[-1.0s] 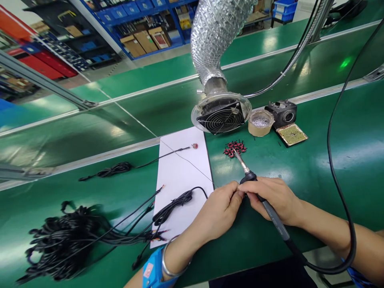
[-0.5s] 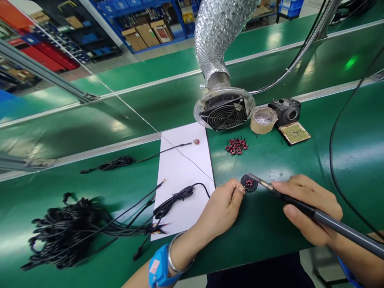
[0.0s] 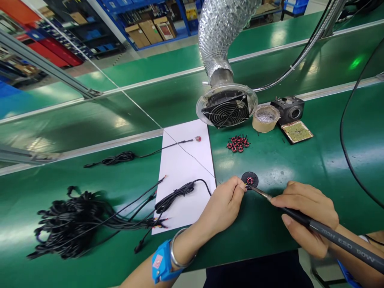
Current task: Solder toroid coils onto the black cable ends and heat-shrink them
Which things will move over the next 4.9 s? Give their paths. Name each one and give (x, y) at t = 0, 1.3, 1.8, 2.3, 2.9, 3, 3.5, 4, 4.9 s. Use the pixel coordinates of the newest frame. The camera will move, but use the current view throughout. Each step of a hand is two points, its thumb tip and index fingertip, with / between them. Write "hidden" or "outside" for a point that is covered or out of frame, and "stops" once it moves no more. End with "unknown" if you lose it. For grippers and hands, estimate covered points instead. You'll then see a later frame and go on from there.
soldering iron: (311, 223) (314, 218) (265, 186) (269, 194) (269, 197) (281, 191) (315, 197) (314, 203) (321, 199)
left hand: (241, 184)/(243, 195) (243, 184)/(245, 195) (245, 182)/(244, 194) (247, 183)/(246, 195) (249, 183)/(244, 192) (248, 178)/(244, 189) stops
right hand: (290, 213)/(273, 206) (292, 209)/(281, 196) (252, 181)/(243, 180) (256, 185)/(244, 181) (259, 187)/(247, 184) (266, 182)/(256, 178) (288, 191)/(281, 183) (291, 197)/(279, 189) (296, 189)/(286, 181)

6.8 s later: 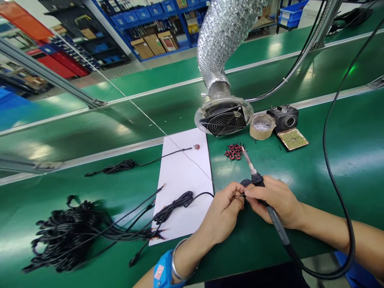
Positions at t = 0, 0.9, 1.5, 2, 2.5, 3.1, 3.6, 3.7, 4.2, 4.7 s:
soldering iron: hidden (272, 200) (309, 210) (307, 215) (313, 214) (313, 216) (313, 215) (313, 215) (294, 153) (262, 191)
thin silver solder wire: (182, 150) (182, 155) (184, 156) (184, 156) (184, 157) (185, 157) (184, 158) (184, 158) (183, 157) (183, 161)
left hand: (241, 198)/(246, 199) (247, 187)/(245, 198) (245, 184)/(245, 194) (246, 185)/(246, 195) (246, 186)/(245, 195) (247, 187)/(246, 196) (247, 187)/(245, 197) (247, 188)/(245, 197) (245, 187)/(244, 196) (245, 202)/(245, 191)

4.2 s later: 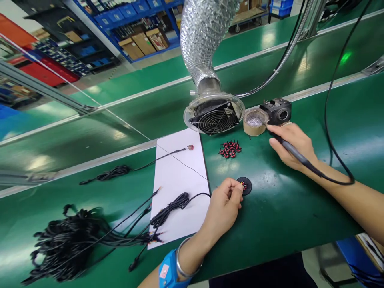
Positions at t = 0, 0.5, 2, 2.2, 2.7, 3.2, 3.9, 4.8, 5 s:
soldering iron: (288, 147) (259, 187) (269, 177) (268, 177) (267, 179) (269, 186) (269, 184) stops
red toroid coil: (244, 186) (243, 187) (255, 190) (255, 191) (257, 194) (259, 193) (262, 193) (262, 193) (257, 196)
thin silver solder wire: (176, 158) (176, 163) (177, 144) (178, 140) (177, 139) (182, 136) (180, 138) (180, 137) (174, 142)
left hand: (242, 184)/(241, 193) (242, 199)/(242, 188) (237, 197)/(242, 194) (239, 198)/(243, 196) (239, 198)/(243, 196) (244, 202)/(250, 200) (247, 204)/(250, 199) (246, 202)/(248, 200) (245, 201)/(246, 198)
right hand: (276, 141)/(270, 129) (250, 190)/(242, 184) (256, 193)/(250, 172) (253, 194)/(248, 172) (254, 199)/(249, 180) (255, 194)/(246, 184) (257, 198)/(247, 184) (255, 200)/(244, 180) (261, 201)/(245, 183)

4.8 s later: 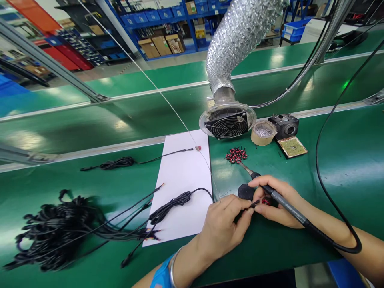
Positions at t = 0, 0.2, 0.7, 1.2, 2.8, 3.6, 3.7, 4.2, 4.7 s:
soldering iron: (273, 193) (274, 193) (273, 190) (276, 200) (202, 157) (239, 171) (271, 165) (256, 158) (259, 190)
coiled black cable: (170, 206) (171, 206) (170, 206) (171, 207) (107, 164) (117, 169) stops
red toroid coil: (265, 202) (261, 204) (261, 204) (265, 206) hidden (198, 154) stops
thin silver solder wire: (193, 138) (187, 142) (190, 141) (189, 142) hidden (132, 142) (144, 138) (197, 123) (195, 132)
left hand: (248, 209)/(251, 207) (248, 208)/(250, 206) (248, 209)/(250, 206) (249, 209)/(252, 206) (104, 166)/(107, 161) (136, 188)/(144, 190) (151, 194)/(159, 196) (230, 202)/(234, 205) (232, 204)/(242, 195)
right hand: (258, 208)/(249, 187) (263, 210)/(250, 190) (259, 208)/(251, 187) (262, 211)/(253, 196) (196, 150)/(188, 150) (226, 165)/(215, 161) (255, 163)/(250, 156) (248, 160)/(251, 155) (249, 192)/(247, 191)

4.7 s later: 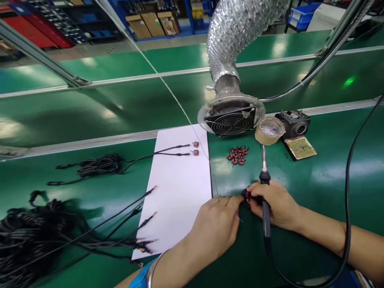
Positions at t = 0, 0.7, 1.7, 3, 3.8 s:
soldering iron: (265, 196) (267, 197) (275, 203) hidden (271, 196)
thin silver solder wire: (193, 128) (188, 143) (190, 139) (182, 149) (193, 138)
left hand: (235, 210)/(245, 199) (235, 214)/(245, 199) (250, 195)/(242, 208) (245, 208)/(246, 219) (240, 200)/(244, 201)
right hand: (254, 197)/(252, 197) (255, 201)/(251, 193) (262, 200)/(257, 201) unknown

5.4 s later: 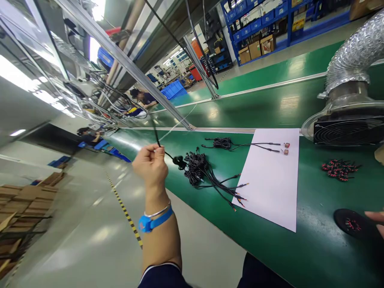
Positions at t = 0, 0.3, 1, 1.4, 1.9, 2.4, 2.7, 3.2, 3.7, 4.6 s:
soldering iron: hidden outside outside outside outside outside outside (375, 248) outside outside
coiled black cable: (179, 162) (241, 191) (240, 190) (243, 190) (241, 188) (245, 188) (246, 188) (240, 187) (244, 187) (243, 189)
thin silver solder wire: hidden (265, 121) (295, 128) (308, 126) (292, 130) (290, 133) (293, 132) (291, 133) (275, 146) (278, 148)
left hand: (165, 148)/(168, 148) (238, 181)/(240, 184) (331, 224)/(331, 233) (345, 216)/(341, 226) (340, 221)/(338, 223) (341, 210)/(339, 216) (357, 221)/(339, 229) (333, 228)/(335, 232) (340, 221)/(328, 231) (334, 212)/(332, 221)

